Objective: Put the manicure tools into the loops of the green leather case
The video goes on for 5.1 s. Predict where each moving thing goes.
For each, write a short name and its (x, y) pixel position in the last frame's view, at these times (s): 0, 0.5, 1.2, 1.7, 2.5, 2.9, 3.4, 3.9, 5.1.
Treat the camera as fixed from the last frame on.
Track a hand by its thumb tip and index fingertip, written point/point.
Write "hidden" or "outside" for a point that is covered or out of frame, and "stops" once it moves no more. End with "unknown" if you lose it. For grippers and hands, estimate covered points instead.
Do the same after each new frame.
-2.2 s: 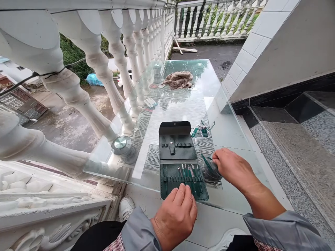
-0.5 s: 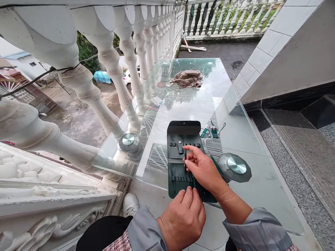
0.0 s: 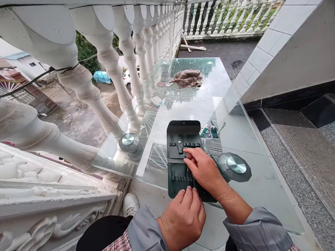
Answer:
thin green manicure pick: (217, 164) (217, 164) (217, 164) (216, 160) (216, 158) (219, 160) (195, 158) (182, 166) (183, 167)
right hand: (188, 158)/(182, 152) (185, 162)/(182, 161) (215, 150)/(210, 145) (217, 159)/(219, 163) (221, 158)/(220, 163) (222, 156)/(221, 159) (194, 158)/(192, 149) (182, 159)/(179, 154) (184, 158)/(180, 154)

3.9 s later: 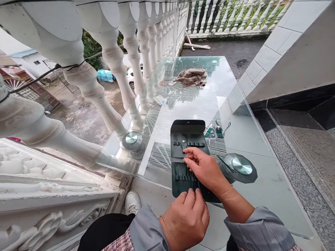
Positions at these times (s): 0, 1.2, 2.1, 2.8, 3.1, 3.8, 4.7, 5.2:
left hand: (204, 214)/(206, 200) (204, 214)/(205, 200) (203, 213)/(205, 199) (198, 207)/(201, 198) (178, 185)/(184, 196) (188, 183)/(189, 192) (182, 176)/(186, 179) (182, 176)/(186, 179)
right hand: (187, 159)/(183, 153) (188, 158)/(184, 153) (188, 159)/(185, 156) (188, 158)/(189, 157) (193, 159)/(192, 157) (195, 159)/(194, 156) (194, 158)/(192, 155) (193, 158)/(191, 155)

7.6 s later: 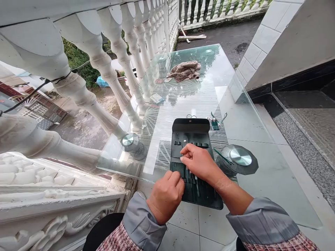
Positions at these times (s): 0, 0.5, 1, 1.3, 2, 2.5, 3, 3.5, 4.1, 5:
green leather manicure case: (192, 160) (192, 161) (192, 160) (192, 161) (194, 164) (190, 164) (188, 162) (186, 161) (186, 162) (182, 162)
thin green manicure pick: (184, 167) (187, 166) (187, 166) (187, 166) (188, 171) (184, 173) (184, 171) (182, 169) (181, 172) (176, 173)
left hand: (179, 179)/(180, 189) (181, 175)/(181, 180) (179, 174)/(183, 181) (180, 173)/(184, 182) (194, 206)/(189, 204) (195, 214)/(192, 211) (194, 213)/(192, 209) (195, 214)/(193, 209) (187, 202)/(185, 202) (185, 204)/(186, 202)
right hand: (183, 158)/(182, 156) (189, 155)/(189, 155) (188, 157)/(187, 156) (188, 158)/(186, 156) (189, 159)/(191, 163) (181, 159)/(180, 163) (183, 156)/(190, 162) (181, 154)/(188, 162) (181, 158)/(187, 165) (170, 159)/(172, 165)

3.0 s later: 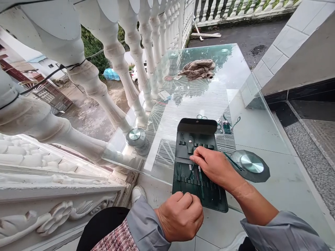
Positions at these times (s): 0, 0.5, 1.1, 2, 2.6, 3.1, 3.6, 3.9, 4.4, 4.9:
thin green manicure pick: (192, 171) (190, 169) (190, 172) (184, 172) stops
slim green manicure tool: (232, 164) (232, 164) (232, 164) (232, 164) (232, 164) (228, 158) (221, 147) (193, 162) (188, 166) (188, 170)
left hand: (200, 214)/(197, 209) (201, 214)/(199, 209) (194, 202)/(192, 202) (191, 204)/(192, 202) (189, 201)/(189, 196) (189, 199)/(192, 194) (190, 198)/(193, 186) (189, 198)/(191, 186) (189, 198)/(190, 188) (186, 198)/(190, 193)
right hand: (192, 155)/(199, 162) (191, 153)/(198, 162) (191, 157)/(197, 165) (179, 158)/(180, 163) (194, 156)/(189, 153) (229, 156)/(232, 162) (221, 150)/(219, 145) (190, 158)/(190, 153) (187, 158)/(187, 155) (185, 158)/(186, 164)

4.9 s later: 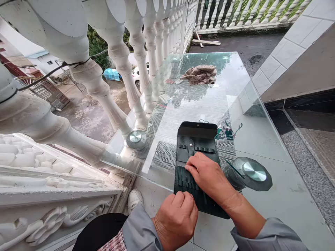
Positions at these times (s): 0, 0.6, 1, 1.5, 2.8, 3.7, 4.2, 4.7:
long green manicure tool: (234, 168) (234, 168) (234, 167) (232, 159) (299, 165) (186, 165) (187, 172) (185, 175)
left hand: (189, 206)/(193, 200) (190, 206)/(194, 198) (190, 205)/(193, 200) (209, 221)/(195, 198) (204, 208)/(199, 198) (181, 200)/(185, 193) (186, 200)/(186, 199) (191, 205)/(186, 194)
right hand: (189, 164)/(189, 170) (197, 166)/(189, 170) (232, 157)/(236, 159) (234, 157)/(231, 160) (304, 166)/(298, 162) (186, 160)/(184, 155) (187, 160)/(183, 164) (191, 164)/(184, 169)

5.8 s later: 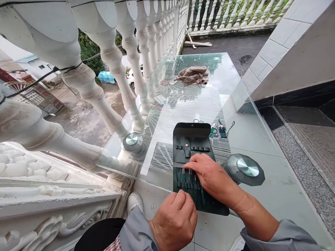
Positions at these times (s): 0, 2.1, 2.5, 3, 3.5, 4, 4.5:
left hand: (192, 211)/(194, 203) (222, 250)/(213, 239) (223, 245)/(217, 234) (224, 245)/(216, 233) (222, 243)/(216, 232) (217, 234)/(217, 217) (212, 229)/(215, 213)
right hand: (196, 166)/(184, 168) (211, 173)/(208, 161) (206, 191)/(200, 169) (207, 194)/(198, 172) (204, 192)/(197, 167) (222, 166)/(211, 160) (218, 166)/(209, 161)

